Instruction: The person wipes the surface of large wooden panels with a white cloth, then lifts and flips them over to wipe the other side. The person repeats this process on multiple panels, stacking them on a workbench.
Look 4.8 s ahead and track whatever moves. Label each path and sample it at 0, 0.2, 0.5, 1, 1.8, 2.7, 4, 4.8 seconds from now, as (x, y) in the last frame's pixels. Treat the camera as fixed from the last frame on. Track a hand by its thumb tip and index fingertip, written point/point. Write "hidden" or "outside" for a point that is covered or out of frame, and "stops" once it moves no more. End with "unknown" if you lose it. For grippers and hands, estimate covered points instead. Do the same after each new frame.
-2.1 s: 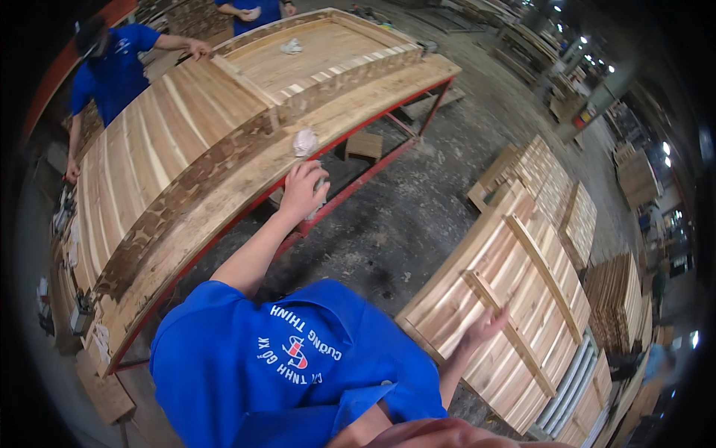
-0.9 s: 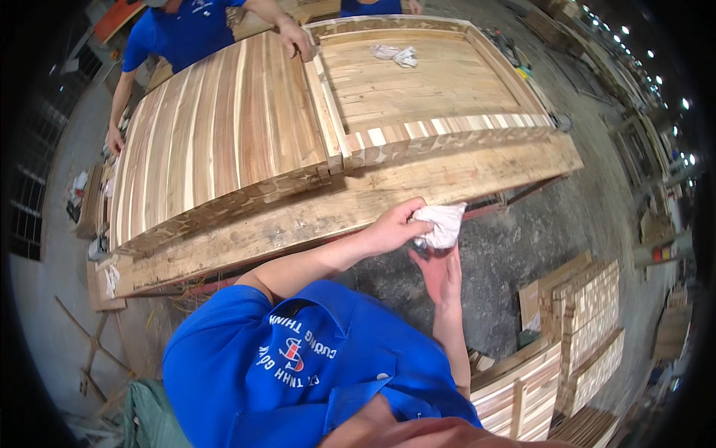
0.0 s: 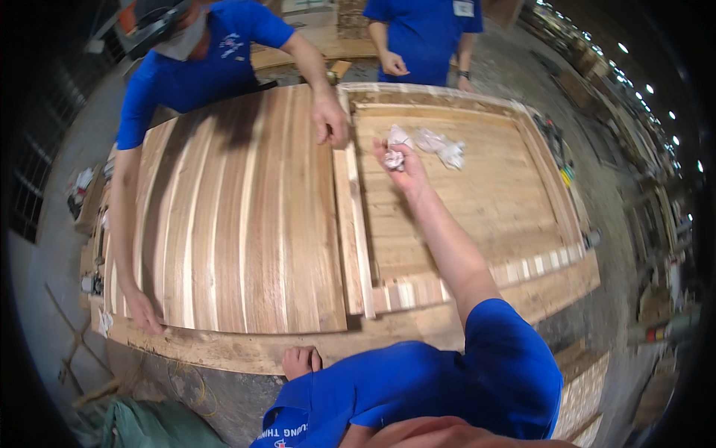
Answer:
crumpled white cloth: (396, 151) (388, 108) (362, 88) (357, 88) (367, 139) (390, 270) (534, 278) (588, 260)
left hand: (315, 352)/(313, 350) (314, 355)/(311, 352) (316, 359)/(310, 352) (318, 360)/(311, 349) (313, 352)/(311, 349) (315, 347)/(313, 345) (282, 345)/(262, 345) (305, 346)/(293, 366)
right hand: (389, 146)/(386, 140) (381, 104)/(384, 97) (351, 88)/(362, 80) (351, 91)/(358, 80) (358, 143)/(366, 134) (381, 277)/(387, 262) (529, 276)/(533, 268) (587, 257)/(590, 252)

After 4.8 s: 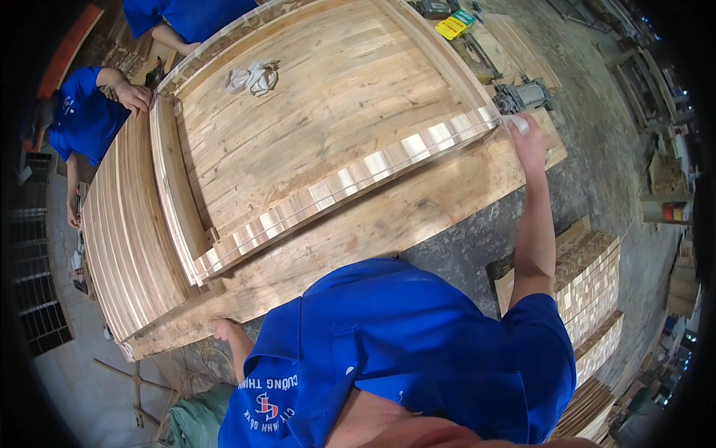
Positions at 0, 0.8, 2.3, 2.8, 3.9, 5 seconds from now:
crumpled white cloth: (516, 124) (407, 153) (220, 250) (307, 275) (353, 221) hidden
left hand: (207, 313)/(214, 330) (215, 312)/(203, 321) (233, 320)/(223, 312) (262, 307)/(263, 298) (349, 226)/(347, 205) outside/(460, 447)
right hand: (508, 121)/(515, 113) (404, 152)/(411, 138) (235, 245)/(232, 234) (315, 250)/(300, 253) (367, 355)/(366, 350) outside

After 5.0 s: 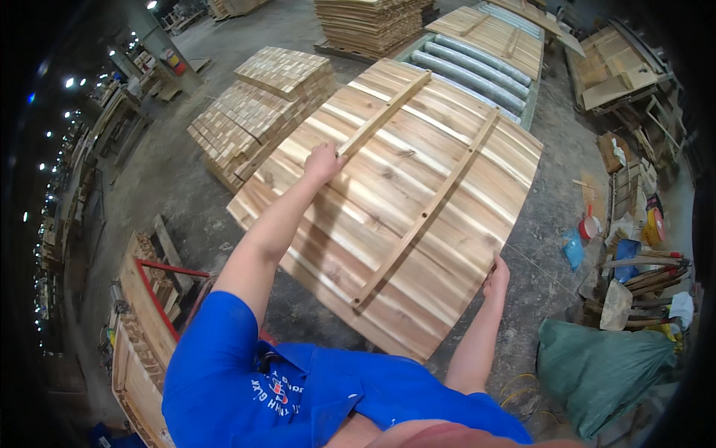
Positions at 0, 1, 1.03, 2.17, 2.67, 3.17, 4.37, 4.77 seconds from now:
striped wooden panel with two battens: (392, 202) (346, 137) (337, 133) hidden hidden hidden (175, 426) (180, 424)
left hand: (346, 158)/(334, 148) (260, 114)/(249, 126) (242, 111)/(231, 126) (115, 444)/(118, 443) (113, 437)/(113, 437) (110, 422)/(114, 427) (171, 414)/(171, 405) (178, 412)/(177, 401)
right hand: (496, 252)/(489, 252) (510, 191)/(501, 186) (511, 184)/(502, 178) (156, 237)/(162, 234) (44, 283)/(47, 275) unknown

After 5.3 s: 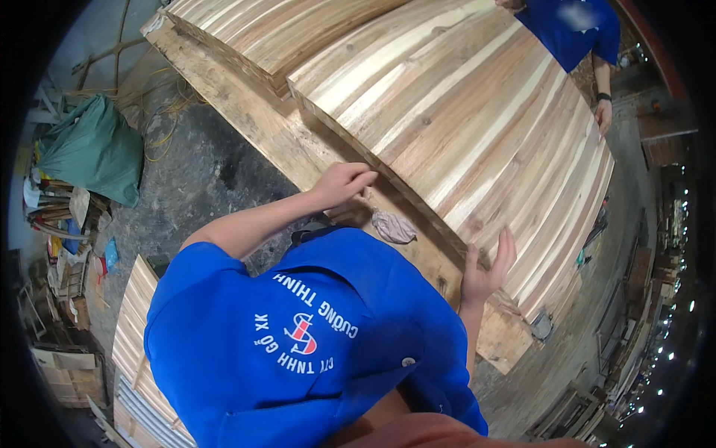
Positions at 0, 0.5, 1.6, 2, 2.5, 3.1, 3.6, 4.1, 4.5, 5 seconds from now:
crumpled white cloth: (394, 227) (394, 227) (394, 227) (394, 227) (409, 240) (499, 354) (498, 340) stops
left hand: (375, 176)/(367, 187) (385, 272)/(389, 260) (372, 277)/(377, 273) (341, 242)/(341, 237) (307, 220)/(304, 216) (345, 201)/(344, 198) (350, 190)/(341, 191) (352, 195)/(341, 199) stops
right hand: (470, 244)/(501, 229) (432, 279)/(432, 276) (443, 280)/(441, 276) (414, 255)/(413, 256) (414, 244)/(419, 241) (507, 361)/(508, 359) (475, 319)/(482, 320) (469, 309)/(470, 311) stops

